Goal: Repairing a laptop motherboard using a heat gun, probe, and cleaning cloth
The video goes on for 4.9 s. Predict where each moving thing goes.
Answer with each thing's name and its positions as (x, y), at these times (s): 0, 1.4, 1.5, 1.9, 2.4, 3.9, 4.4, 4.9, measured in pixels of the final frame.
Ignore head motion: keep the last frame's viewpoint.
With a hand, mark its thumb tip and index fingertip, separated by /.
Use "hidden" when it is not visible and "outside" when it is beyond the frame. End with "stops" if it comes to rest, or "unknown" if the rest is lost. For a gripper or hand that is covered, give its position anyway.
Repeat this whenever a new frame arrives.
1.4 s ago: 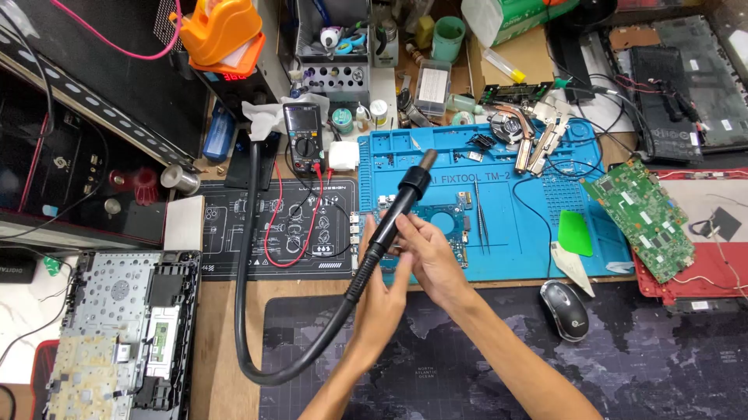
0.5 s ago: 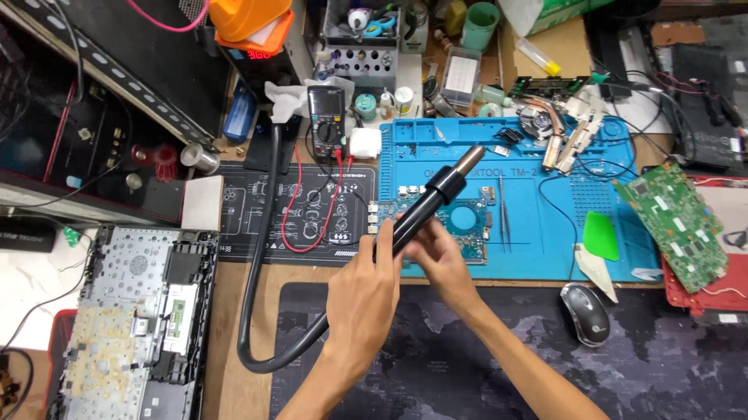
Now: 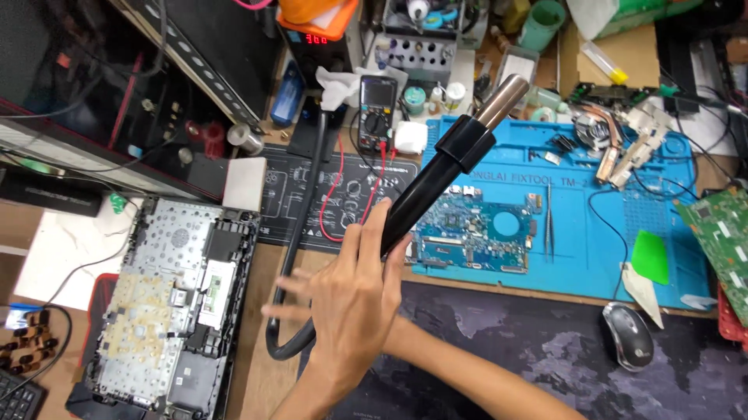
black hot air gun with hose: (435, 177) (245, 114) (248, 98) (251, 46) (268, 45) (273, 48) stops
metal tweezers: (549, 226) (549, 226) (549, 226) (549, 226) (549, 226) (549, 226) (546, 217) (547, 195)
left hand: (408, 245)/(383, 199) (262, 152)/(246, 150) (268, 135)/(249, 128) (271, 85)/(252, 73) (279, 68)/(265, 62) (407, 174)/(417, 168) stops
right hand: (351, 298)/(344, 296) (348, 324)/(355, 317) (341, 321)/(346, 311) (351, 297)/(331, 288) (336, 300)/(327, 270) (548, 230)/(556, 236) (543, 234)/(555, 234) (554, 213)/(550, 208)

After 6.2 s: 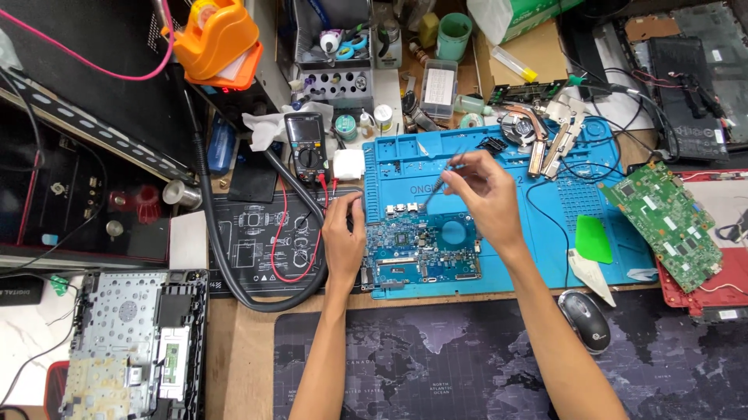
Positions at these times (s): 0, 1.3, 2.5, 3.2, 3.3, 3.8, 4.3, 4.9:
metal tweezers: (437, 189) (382, 94) (352, 98) hidden hidden hidden hidden hidden
right hand: (443, 175)/(448, 163) (385, 96)/(388, 91) (351, 98)/(350, 93) (360, 110)/(370, 91) (367, 126)/(373, 120) (461, 178)/(461, 181) (462, 182)/(459, 186) (461, 181)/(461, 188)

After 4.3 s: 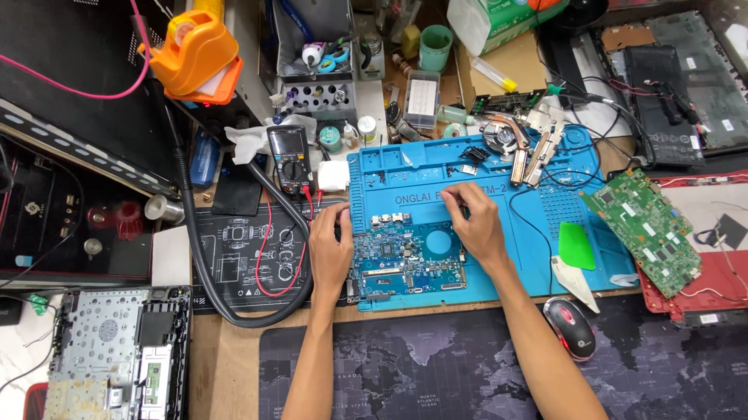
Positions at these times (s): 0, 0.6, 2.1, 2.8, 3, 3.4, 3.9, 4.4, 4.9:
left hand: (346, 210)/(351, 205) (346, 211)/(351, 207) (347, 212)/(353, 208) (351, 217)/(356, 211) (351, 216)/(356, 211) (349, 210)/(354, 205) (350, 195)/(352, 189) (355, 200)/(349, 185) (355, 198)/(346, 174)

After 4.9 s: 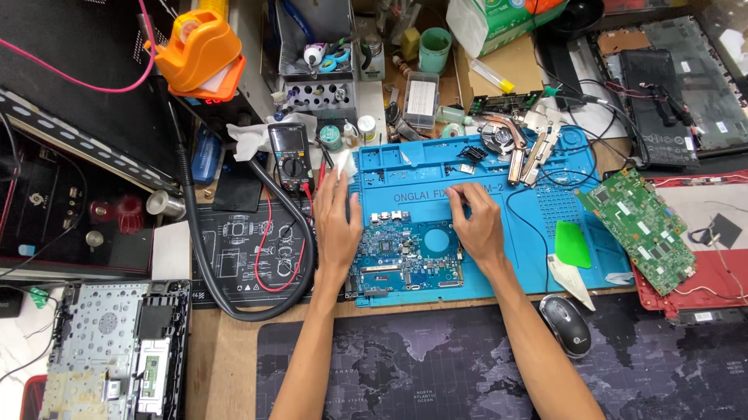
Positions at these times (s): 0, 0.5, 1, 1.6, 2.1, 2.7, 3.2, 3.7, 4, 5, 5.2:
folded white cleaning cloth: (344, 167) (420, 183) (450, 178) (458, 179) (462, 186) (449, 196) (424, 221) (426, 233) (424, 232) (430, 224) (426, 233)
blue laptop motherboard: (406, 253) (406, 253) (406, 253) (406, 253) (406, 253) (406, 253) (407, 235) stops
left hand: (355, 195)/(347, 171) (424, 221)/(424, 194) (456, 227)/(456, 196) (460, 229)/(464, 198) (428, 224)/(432, 205) (391, 305)/(382, 227) (390, 281)/(383, 215) (400, 280)/(382, 212) stops
right hand: (451, 191)/(447, 196) (448, 192)/(446, 179) (467, 183)/(462, 167) (462, 185)/(468, 169) (461, 186)/(465, 169) (452, 194)/(447, 181) (429, 229)/(422, 224) (424, 249)/(416, 239) (423, 246)/(415, 235) (433, 234)/(423, 228) (428, 244)/(418, 238)

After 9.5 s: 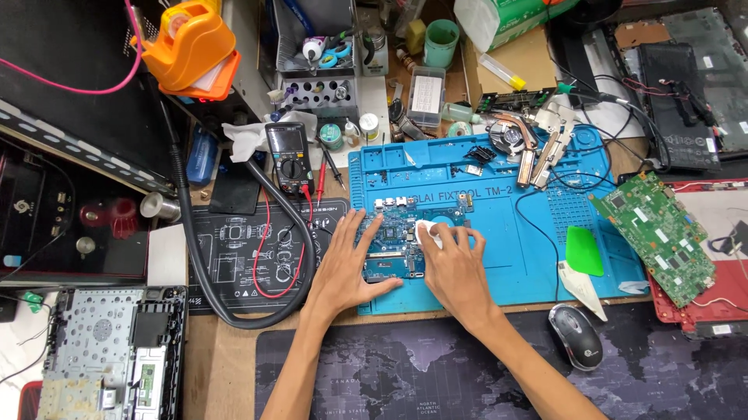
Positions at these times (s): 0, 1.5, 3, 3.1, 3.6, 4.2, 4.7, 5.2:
folded white cleaning cloth: (427, 232) (430, 225) (428, 229) (428, 238) (441, 219) (424, 236) stops
left hand: (400, 284)/(384, 217) (400, 285)/(384, 216) (382, 231)/(372, 205) stops
right hand: (426, 246)/(419, 234) (428, 239)/(420, 229) (431, 242)/(419, 233) (430, 250)/(420, 242) (444, 232)/(433, 224) (429, 252)/(414, 237) (431, 264)/(417, 246) (430, 252)/(416, 239)

